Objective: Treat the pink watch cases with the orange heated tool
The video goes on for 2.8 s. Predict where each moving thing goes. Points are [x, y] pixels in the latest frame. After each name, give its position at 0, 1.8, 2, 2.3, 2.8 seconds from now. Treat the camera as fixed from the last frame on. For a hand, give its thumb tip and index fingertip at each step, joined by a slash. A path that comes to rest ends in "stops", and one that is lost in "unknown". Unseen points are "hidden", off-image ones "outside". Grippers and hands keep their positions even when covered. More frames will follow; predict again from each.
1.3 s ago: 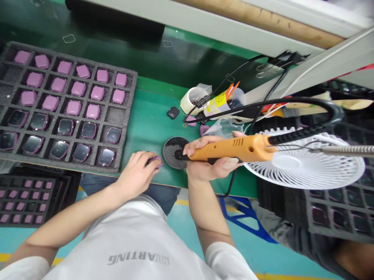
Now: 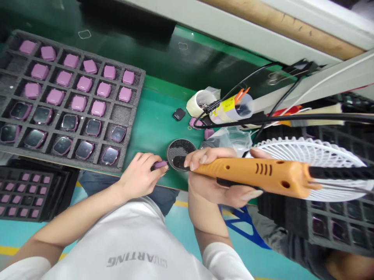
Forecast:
orange handheld electric tool: [248, 174] [245, 159] [244, 156] [240, 155] [246, 173]
right hand: [259, 195]/[246, 152] [259, 175]/[251, 146] [250, 165]/[245, 141] [244, 163]/[239, 141] [261, 198]/[237, 152]

